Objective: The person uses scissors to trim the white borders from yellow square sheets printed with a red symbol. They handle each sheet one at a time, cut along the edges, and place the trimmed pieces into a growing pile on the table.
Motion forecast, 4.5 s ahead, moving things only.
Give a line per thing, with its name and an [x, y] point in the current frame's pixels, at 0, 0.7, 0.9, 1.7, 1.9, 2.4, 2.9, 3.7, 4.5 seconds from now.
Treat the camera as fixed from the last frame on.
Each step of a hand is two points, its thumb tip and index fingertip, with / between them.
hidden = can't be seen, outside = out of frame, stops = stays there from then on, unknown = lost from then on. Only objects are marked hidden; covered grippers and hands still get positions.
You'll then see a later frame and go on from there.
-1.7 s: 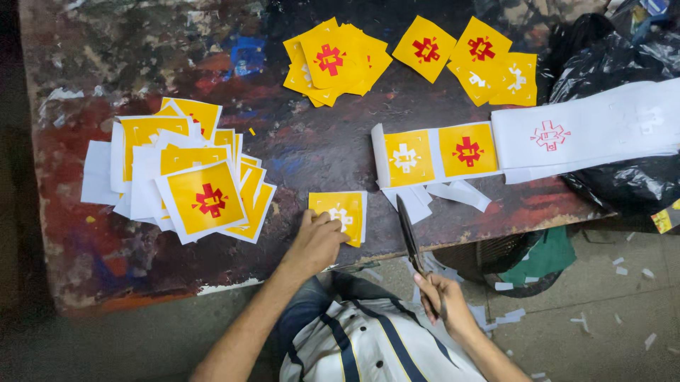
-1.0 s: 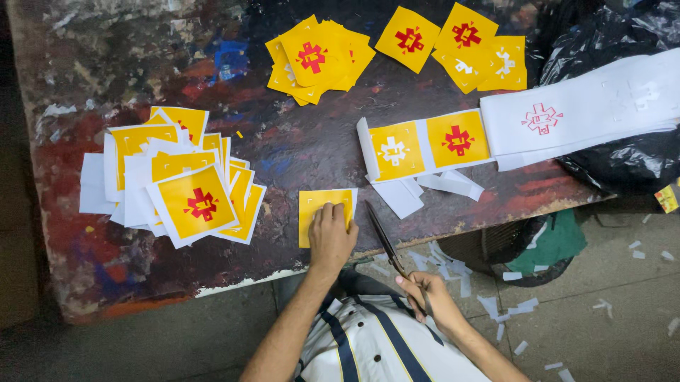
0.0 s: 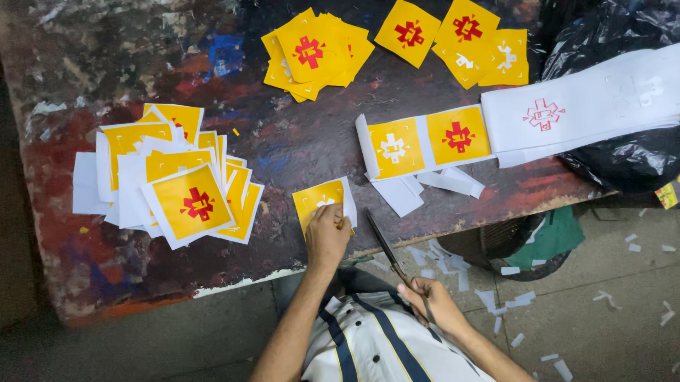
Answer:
large metal scissors: [398, 270] [374, 260] [373, 258] [365, 245] [365, 246] [359, 238] [405, 254] [392, 255] [372, 261]
yellow square sheet with white symbol: [324, 209] [321, 208] [320, 208] [318, 209] [318, 209] [319, 210] [326, 211] [321, 207] [303, 205]
left hand: [346, 218]/[340, 208] [341, 213]/[339, 208] [340, 213]/[339, 208] [339, 212]/[338, 209] [339, 213]/[338, 209] [339, 214]/[339, 210] [326, 239]/[323, 227] [341, 213]/[339, 211] [320, 202]/[317, 201]
right hand: [399, 287]/[419, 303] [372, 275]/[392, 293] [369, 271]/[390, 289] [359, 256]/[381, 277] [360, 258]/[382, 279] [354, 248]/[373, 268] [408, 269]/[419, 289] [395, 271]/[410, 289] [374, 273]/[391, 292]

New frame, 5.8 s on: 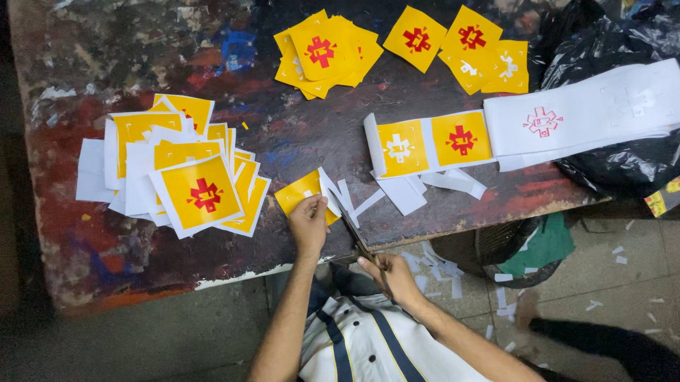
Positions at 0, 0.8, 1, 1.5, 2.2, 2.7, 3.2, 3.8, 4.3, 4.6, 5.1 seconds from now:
large metal scissors: [362, 247] [355, 233] [356, 234] [363, 223] [409, 245] [418, 257] [432, 248] [415, 247] [410, 248] [407, 248] [402, 252]
yellow square sheet with white symbol: [308, 201] [308, 201] [308, 201] [308, 202] [334, 204] [302, 35] [288, 25] stops
yellow square sheet with red symbol: [201, 195] [201, 195] [201, 195] [201, 195] [201, 195] [201, 195] [201, 195] [255, 175] [348, 209] [345, 195] [341, 189]
left hand: [324, 200]/[323, 197] [324, 199]/[323, 196] [324, 200]/[323, 197] [326, 202]/[323, 194] [337, 207]/[321, 172] [300, 91]/[274, 82] [431, 262]/[436, 251] [275, 197]/[273, 179] [363, 223]/[347, 203] [378, 217]/[342, 185] [381, 197]/[343, 181]
right hand: [363, 260]/[379, 278] [352, 244]/[370, 264] [352, 242]/[370, 262] [360, 233]/[369, 253] [410, 259]/[421, 278] [423, 275]/[434, 294] [437, 271]/[444, 288] [420, 266]/[431, 285] [416, 270]/[427, 287] [413, 266]/[424, 285] [405, 263]/[415, 283]

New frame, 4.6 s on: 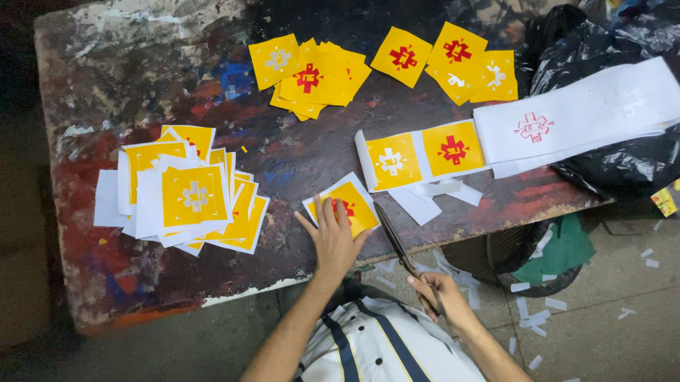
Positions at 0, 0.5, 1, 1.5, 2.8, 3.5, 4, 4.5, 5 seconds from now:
large metal scissors: [405, 260] [401, 264] [402, 265] [402, 269] [389, 250] [397, 267] [380, 249] [381, 249] [369, 232]
left hand: [372, 230]/[336, 200] [376, 210]/[338, 197] [374, 217]/[343, 191] [361, 196]/[350, 194] [344, 197]/[338, 197] stops
right hand: [411, 278]/[424, 297] [404, 275]/[415, 296] [406, 280]/[415, 300] [401, 280]/[416, 301] [390, 260]/[407, 280] [399, 288]/[417, 301] [378, 262]/[394, 279] [378, 264]/[399, 283] [365, 241]/[383, 262]

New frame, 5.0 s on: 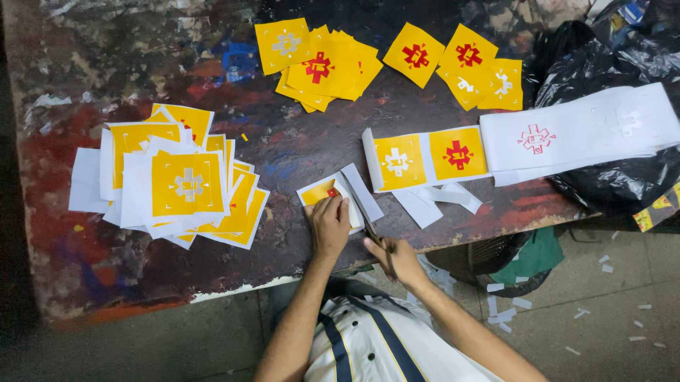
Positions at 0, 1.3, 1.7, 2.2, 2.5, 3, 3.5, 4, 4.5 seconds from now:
large metal scissors: [372, 232] [403, 259] [394, 253] [390, 256] [394, 257] [396, 261] [390, 264] [388, 261] [397, 273]
yellow square sheet with red symbol: [330, 204] [324, 211] [325, 210] [328, 209] [327, 209] [324, 208] [324, 212] [312, 217] [313, 217]
left hand: [347, 200]/[344, 200] [365, 208]/[334, 205] [357, 210]/[338, 202] [351, 201]/[334, 202] [349, 191]/[327, 193] [338, 196]/[330, 202] [343, 195]/[330, 200] [328, 209]/[323, 213] [329, 214]/[324, 214]
right hand: [367, 241]/[385, 263] [404, 276]/[419, 294] [395, 267]/[408, 285] [392, 265]/[409, 284] [394, 269]/[411, 288] [394, 273]/[416, 291] [388, 278]/[410, 289] [385, 276]/[405, 288] [401, 291]/[418, 304]

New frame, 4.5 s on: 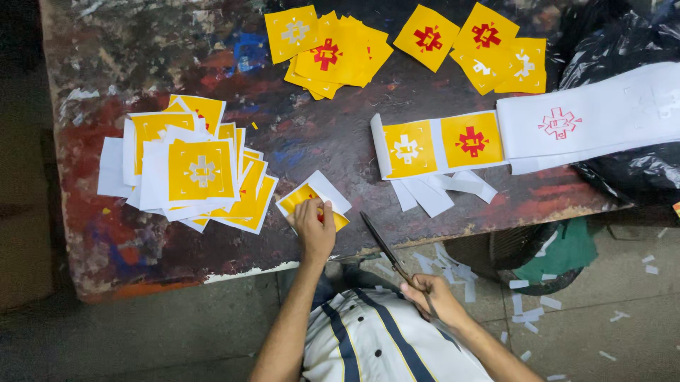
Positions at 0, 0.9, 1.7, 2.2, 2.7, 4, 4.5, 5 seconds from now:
large metal scissors: [397, 266] [370, 247] [358, 233] [355, 226] [399, 233] [397, 241] [385, 232] [384, 231]
yellow square sheet with red symbol: [313, 207] [319, 205] [318, 207] [316, 208] [312, 201] [327, 182] stops
left hand: [330, 204]/[324, 204] [335, 204]/[327, 191] [334, 204]/[326, 191] [333, 205]/[327, 192] [330, 209]/[332, 195] [355, 183]/[342, 177] [343, 181]/[335, 179] [338, 186]/[331, 188]
right hand: [401, 284]/[418, 298] [368, 260]/[384, 278] [356, 246]/[376, 265] [353, 237]/[369, 257] [400, 247]/[410, 268] [399, 257]/[413, 277] [386, 245]/[403, 263] [385, 244]/[399, 263]

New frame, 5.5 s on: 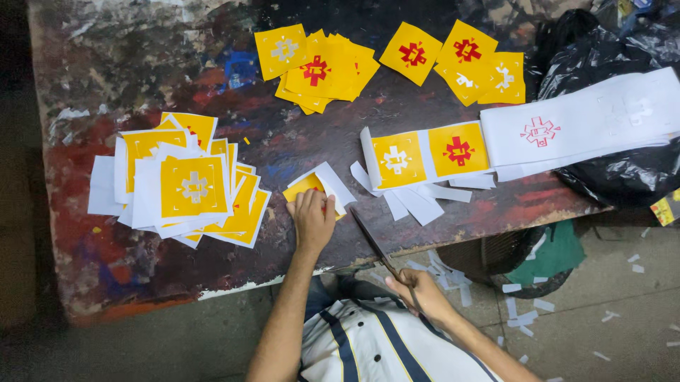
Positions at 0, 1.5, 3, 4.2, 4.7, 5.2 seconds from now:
large metal scissors: [386, 261] [355, 226] [394, 244] [373, 250] [380, 272] [361, 253]
yellow square sheet with red symbol: [318, 196] [312, 199] [311, 200] [310, 205] stops
left hand: [333, 198]/[327, 204] [329, 198]/[322, 207] [345, 202]/[324, 189] [324, 208]/[318, 212] [317, 207]/[313, 212] [318, 207]/[313, 211]
right hand: [389, 280]/[406, 295] [354, 237]/[375, 255] [398, 258]/[411, 277] [375, 263]/[391, 282] [382, 289]/[399, 304] [356, 260]/[371, 277]

